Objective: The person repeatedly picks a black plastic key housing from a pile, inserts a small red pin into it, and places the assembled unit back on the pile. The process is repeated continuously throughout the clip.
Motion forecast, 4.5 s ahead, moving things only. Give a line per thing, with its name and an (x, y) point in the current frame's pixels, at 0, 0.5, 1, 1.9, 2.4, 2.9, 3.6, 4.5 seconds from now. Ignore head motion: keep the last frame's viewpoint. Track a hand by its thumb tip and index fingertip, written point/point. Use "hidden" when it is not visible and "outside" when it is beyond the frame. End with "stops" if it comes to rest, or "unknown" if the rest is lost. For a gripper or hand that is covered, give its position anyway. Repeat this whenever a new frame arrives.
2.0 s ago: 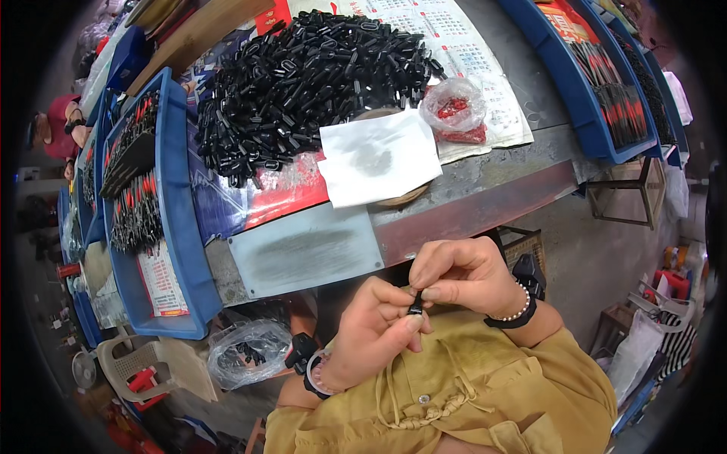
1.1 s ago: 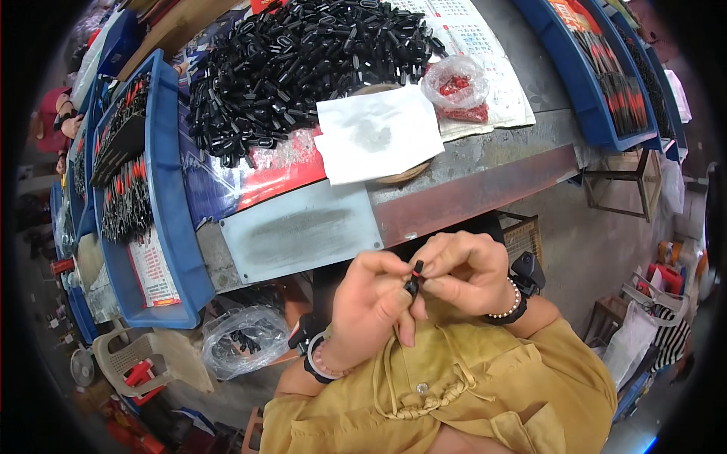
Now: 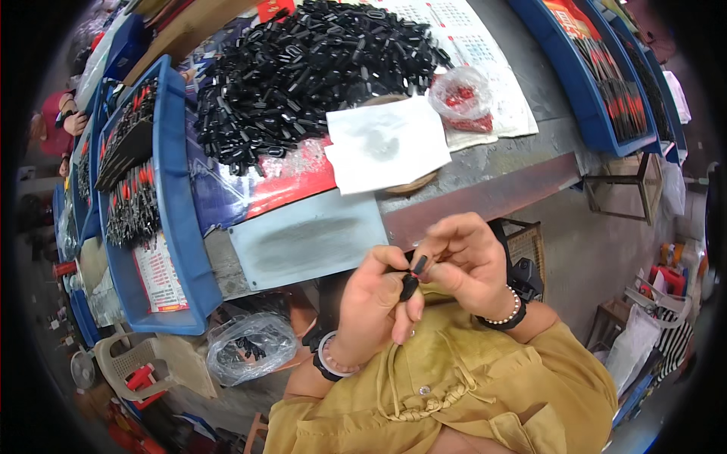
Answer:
black plastic housing: hidden hidden (242, 160) (409, 268) (423, 272) (398, 269) (413, 270) (426, 265)
left hand: (393, 277)/(403, 265) (366, 280)/(378, 254) (249, 162)/(238, 152) (403, 260)/(403, 246) (426, 280)/(425, 258) (395, 283)/(403, 257) (411, 286)/(417, 264) (422, 284)/(424, 254)
right hand: (432, 272)/(431, 224) (414, 260)/(402, 254) (430, 279)/(424, 272) (431, 290)/(429, 269) (470, 239)/(473, 229) (462, 101)/(466, 103) (471, 92)/(465, 87) (462, 184)/(460, 185)

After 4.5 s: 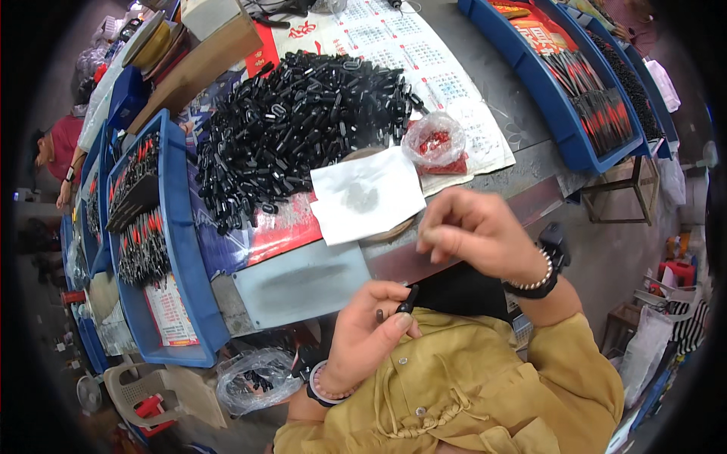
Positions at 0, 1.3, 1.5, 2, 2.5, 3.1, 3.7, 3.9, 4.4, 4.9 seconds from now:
black plastic housing: (407, 303) (409, 321) (404, 316) (393, 314) hidden hidden hidden hidden hidden hidden
black plastic housing: hidden hidden hidden hidden hidden (270, 213) (404, 310) (404, 301) (385, 305) (393, 303)
small red piece: hidden (414, 306) (407, 309) (395, 311) hidden hidden hidden hidden hidden hidden
left hand: (403, 320)/(406, 293) (419, 332)/(400, 307) (412, 328)/(392, 308) (398, 325)/(380, 306) (390, 321)/(380, 265) (292, 211)/(270, 208) (412, 321)/(399, 292) (403, 316)/(405, 292) (384, 316)/(391, 294) (390, 317)/(397, 293)
right hand: (433, 229)/(432, 229) (416, 309)/(418, 307) (409, 314)/(412, 309) (406, 314)/(402, 309) (382, 316)/(372, 302) (407, 297)/(398, 290) (416, 302)/(405, 292) (465, 190)/(464, 184) (438, 143)/(443, 142) (438, 187)/(434, 178)

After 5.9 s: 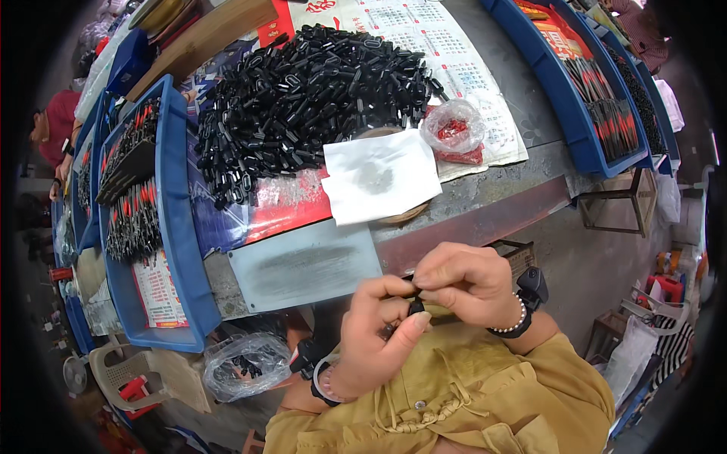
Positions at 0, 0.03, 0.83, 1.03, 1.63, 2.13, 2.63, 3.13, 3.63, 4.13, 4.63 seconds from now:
black plastic housing: hidden hidden hidden hidden hidden hidden (211, 225) (280, 253) (416, 277) (409, 292) (404, 299)
left hand: (417, 319)/(402, 291) (417, 319)/(401, 288) (409, 318)/(393, 298) (405, 317)/(387, 300) (403, 312)/(387, 252) (221, 226)/(221, 211) (224, 214)/(199, 209) (293, 257)/(277, 250) (385, 282)/(404, 277) (399, 293)/(408, 282) (393, 306)/(406, 289)
right hand: (427, 292)/(424, 283) (426, 294)/(425, 284) (423, 296)/(422, 287) (417, 308)/(417, 304) (391, 304)/(384, 296) (401, 286)/(394, 282) (414, 301)/(409, 295) (413, 297)/(398, 270) (431, 250)/(422, 251) (436, 280)/(426, 271) (449, 133)/(455, 134)

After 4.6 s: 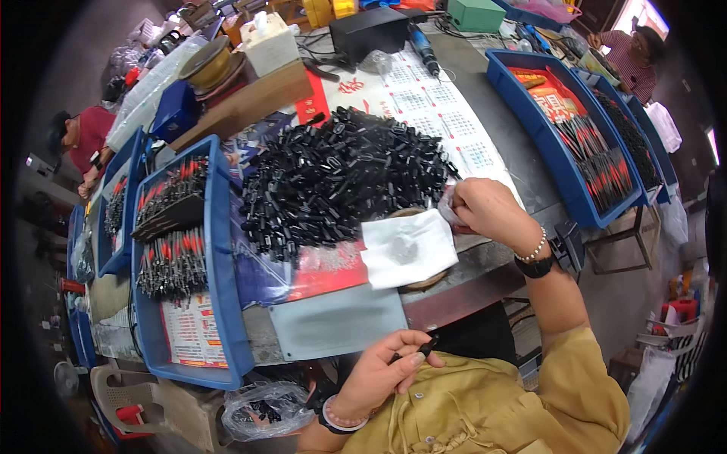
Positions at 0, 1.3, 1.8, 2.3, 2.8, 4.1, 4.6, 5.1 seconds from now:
black plastic housing: (426, 348) (432, 334) (429, 345) (438, 354) (429, 357) (420, 351) (418, 346) hidden
small red piece: hidden hidden hidden (445, 335) (435, 340) (423, 348) (419, 342) hidden
left hand: (417, 354)/(427, 340) (429, 341)/(431, 325) (424, 353)/(419, 329) (439, 364)/(426, 326) (433, 366)/(421, 339) (421, 359)/(408, 342) (417, 355)/(410, 334) (317, 315)/(329, 299)
right hand: (462, 208)/(467, 208) (448, 304)/(436, 305) (448, 333)/(440, 326) (448, 339)/(447, 327) (439, 348)/(441, 337) (432, 350)/(430, 343) (426, 332)/(420, 324) (414, 330)/(405, 322)

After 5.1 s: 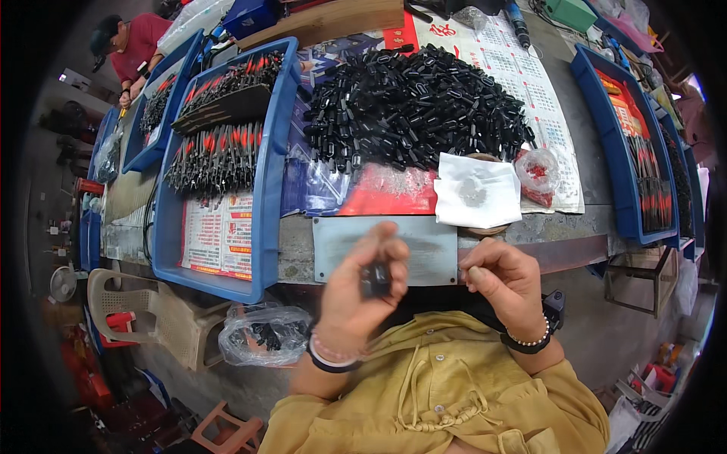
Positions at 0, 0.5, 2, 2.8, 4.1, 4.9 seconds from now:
black plastic housing: hidden (351, 162) (465, 296) (495, 252) (500, 257) (494, 261)
left hand: (369, 236)/(386, 223) (362, 165)/(347, 154) (462, 295)/(469, 289) (494, 262)/(496, 246) (501, 269)/(493, 254) (498, 274)/(487, 242)
right hand: (471, 274)/(465, 263) (464, 304)/(459, 299) (533, 175)/(537, 177) (546, 165)/(547, 160) (515, 234)/(510, 232) (500, 252)/(503, 243)

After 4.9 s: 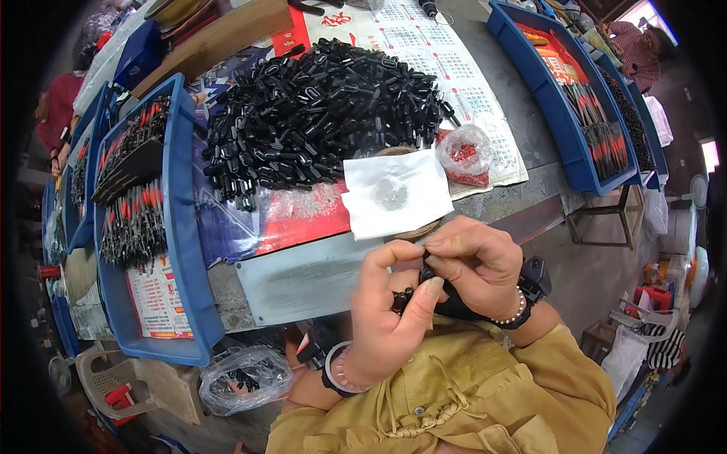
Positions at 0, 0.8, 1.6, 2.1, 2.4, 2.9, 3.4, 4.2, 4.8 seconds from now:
black plastic housing: (427, 271) (422, 274) (365, 304) hidden hidden hidden hidden hidden hidden
black plastic housing: hidden hidden hidden hidden hidden hidden hidden (384, 272) (403, 277)
left hand: (435, 285)/(416, 251) (424, 289)/(405, 260) (362, 310)/(361, 275) (226, 378)/(226, 372) (219, 389)/(222, 384) (281, 219)/(275, 197) (267, 197)/(258, 189) (395, 286)/(383, 258) (416, 295)/(410, 263)
right hand: (433, 259)/(433, 250) (443, 261)/(443, 248) (383, 306)/(373, 297) (285, 397)/(275, 389) (300, 385)/(290, 377) (413, 343)/(404, 339) (500, 235)/(494, 229) (459, 156)/(466, 154) (463, 158)/(469, 155)

